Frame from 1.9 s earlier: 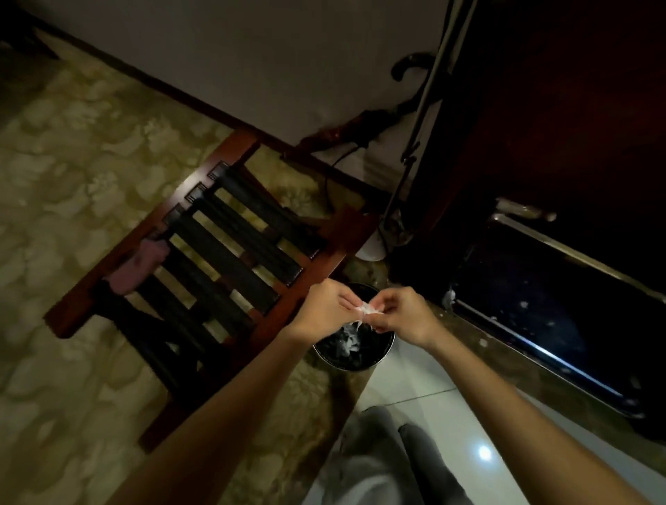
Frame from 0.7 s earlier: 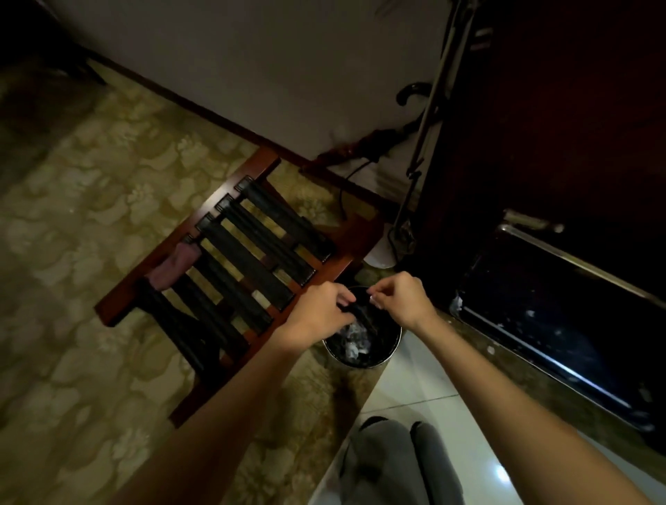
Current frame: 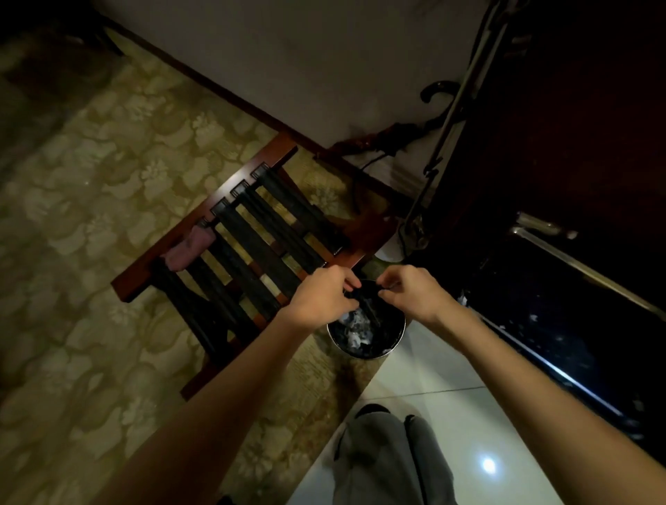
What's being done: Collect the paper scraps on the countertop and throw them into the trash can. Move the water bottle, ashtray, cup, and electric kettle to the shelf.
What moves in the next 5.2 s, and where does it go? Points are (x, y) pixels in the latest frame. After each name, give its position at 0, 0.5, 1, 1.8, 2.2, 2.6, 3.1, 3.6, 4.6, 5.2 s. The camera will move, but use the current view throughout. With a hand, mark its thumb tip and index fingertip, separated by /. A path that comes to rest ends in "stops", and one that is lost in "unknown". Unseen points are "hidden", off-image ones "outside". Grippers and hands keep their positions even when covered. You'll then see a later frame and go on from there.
left hand: (358, 303)/(359, 286) (443, 253)/(467, 205) unknown
right hand: (380, 291)/(379, 283) (509, 255)/(488, 204) unknown

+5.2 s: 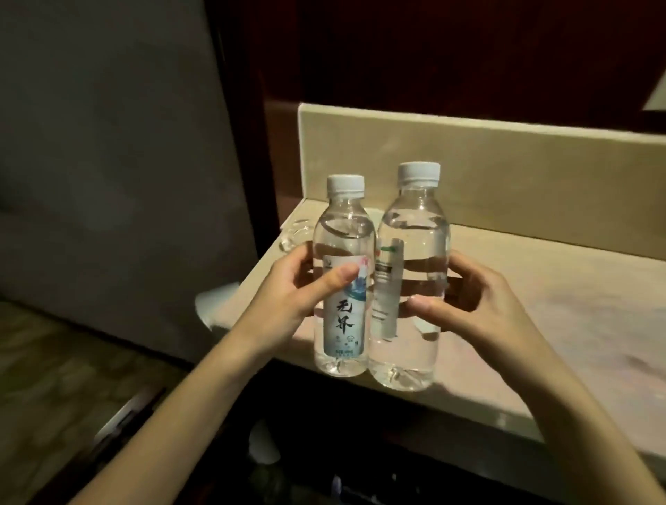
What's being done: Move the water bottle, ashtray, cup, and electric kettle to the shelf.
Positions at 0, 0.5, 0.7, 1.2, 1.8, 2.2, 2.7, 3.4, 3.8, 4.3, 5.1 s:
water bottle with blue label: (343, 281) (107, 402) (57, 418) (91, 472) (136, 495) (147, 492) (137, 483) (116, 475) stops
water bottle with orange-marked label: (410, 283) (124, 415) (56, 432) (95, 476) (144, 496) (148, 494) (130, 482) stops
square glass ashtray: (312, 282) (312, 282) (312, 282) (312, 282) (312, 282) (312, 282) (312, 282) (312, 282) (312, 282) (312, 282) (285, 278)
left hand: (357, 267)/(353, 244) (108, 399)/(130, 365) (60, 413)/(86, 389) (104, 466)/(113, 457) (151, 485)/(143, 484) (155, 489)/(145, 483) (133, 496)/(136, 478) (93, 412)/(122, 391) (123, 371)/(153, 354) (249, 308)/(265, 289) (271, 269)/(261, 273)
right hand: (403, 310)/(399, 264) (127, 436)/(170, 376) (69, 449)/(118, 408) (100, 483)/(128, 472) (144, 500)/(155, 504) (144, 495)/(165, 504) outside (96, 440)/(113, 421) (134, 404)/(154, 378) (281, 334)/(291, 316) (315, 301)/(323, 298)

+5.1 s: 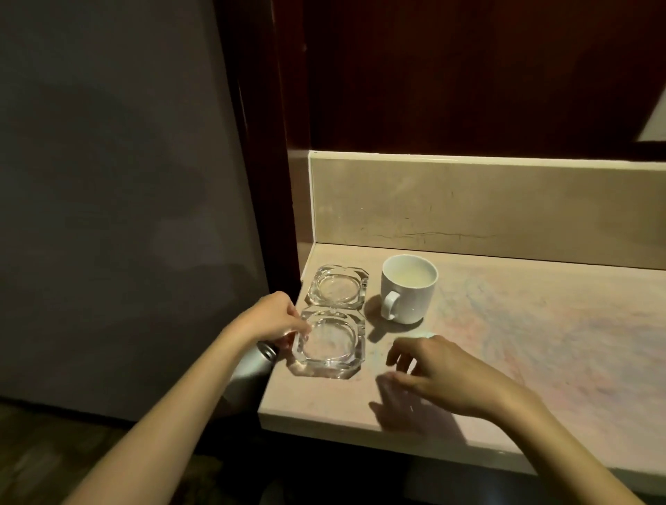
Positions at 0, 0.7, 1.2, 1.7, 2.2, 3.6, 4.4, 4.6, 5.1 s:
square glass ashtray: (328, 340) (244, 331) (245, 323) (233, 334) (208, 406) outside outside outside outside
square glass ashtray: (338, 286) (331, 288) (330, 288) (320, 295) (319, 358) outside outside outside outside
left hand: (309, 332)/(302, 339) (225, 326)/(212, 339) (226, 318)/(211, 330) (216, 330)/(206, 343) (197, 389)/(188, 404) outside outside outside outside
right hand: (381, 370)/(382, 362) (344, 282)/(361, 275) (342, 294)/(354, 308) (351, 297)/(347, 311) (350, 352)/(355, 360) outside outside outside outside

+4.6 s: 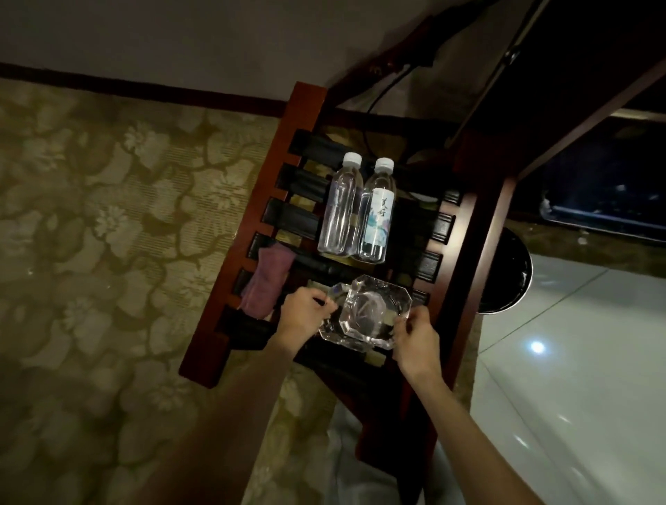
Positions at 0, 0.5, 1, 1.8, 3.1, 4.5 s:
square glass ashtray: (375, 310) (353, 309) (351, 309) (332, 303) stops
left hand: (336, 305)/(330, 305) (325, 298)/(328, 301) (325, 297)/(318, 288) unknown
right hand: (398, 312)/(402, 316) (367, 316)/(375, 318) (380, 317)/(390, 312) unknown

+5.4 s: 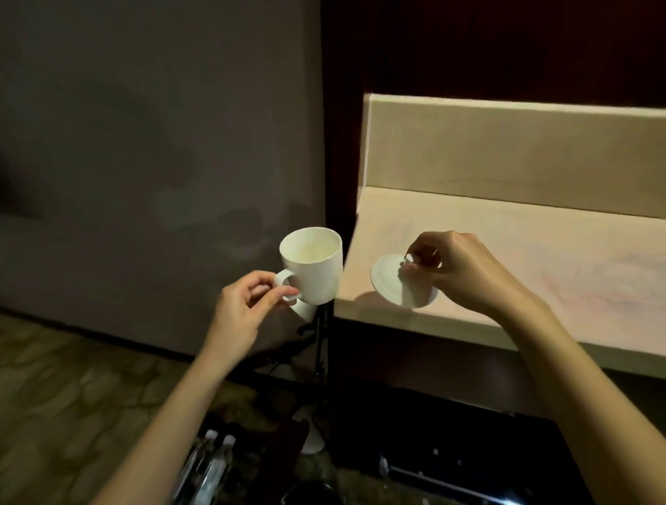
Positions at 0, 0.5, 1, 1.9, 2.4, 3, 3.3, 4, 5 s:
white ceramic mug: (311, 266) (194, 395) (107, 428) (170, 443) (170, 441) (168, 445) (164, 452) (147, 466) outside
white ceramic mug lid: (403, 280) (290, 415) (203, 459) (233, 483) (240, 494) (233, 490) (228, 489) (232, 494) (232, 494)
left hand: (288, 290)/(288, 293) (183, 421)/(182, 421) (115, 462)/(108, 459) (170, 473)/(166, 471) (172, 472)/(168, 471) (170, 477)/(165, 466) (160, 488)/(156, 473) (151, 501)/(155, 480) (174, 439)/(202, 406)
right hand: (403, 263)/(407, 263) (280, 403)/(292, 396) (198, 445)/(204, 444) (232, 474)/(234, 466) (237, 489)/(239, 479) (217, 496)/(224, 474) (209, 502)/(217, 480) (196, 501)/(206, 478) (203, 457)/(221, 423)

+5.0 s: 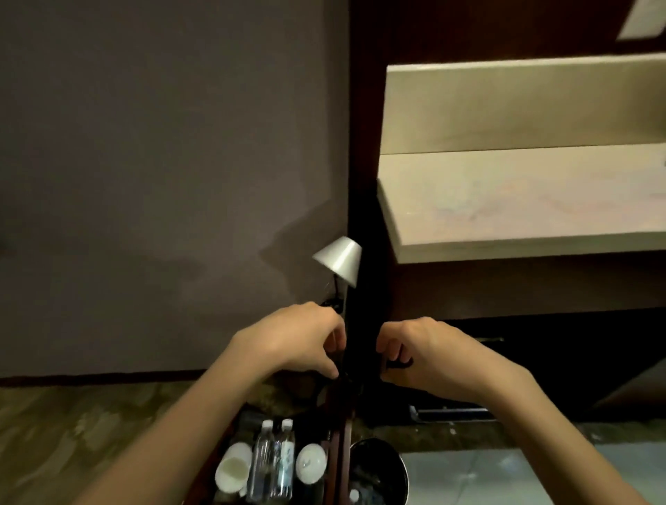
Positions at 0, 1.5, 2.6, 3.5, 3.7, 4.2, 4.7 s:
steel and black electric kettle: hidden outside outside outside (665, 99) (605, 200) (407, 418)
left hand: (341, 371)/(347, 344) outside outside outside (613, 192)/(608, 183) (558, 286)/(534, 262) (418, 473)/(389, 442)
right hand: (378, 373)/(374, 349) outside outside outside (635, 134)/(623, 140) (579, 241)/(555, 250) (402, 469)/(389, 450)

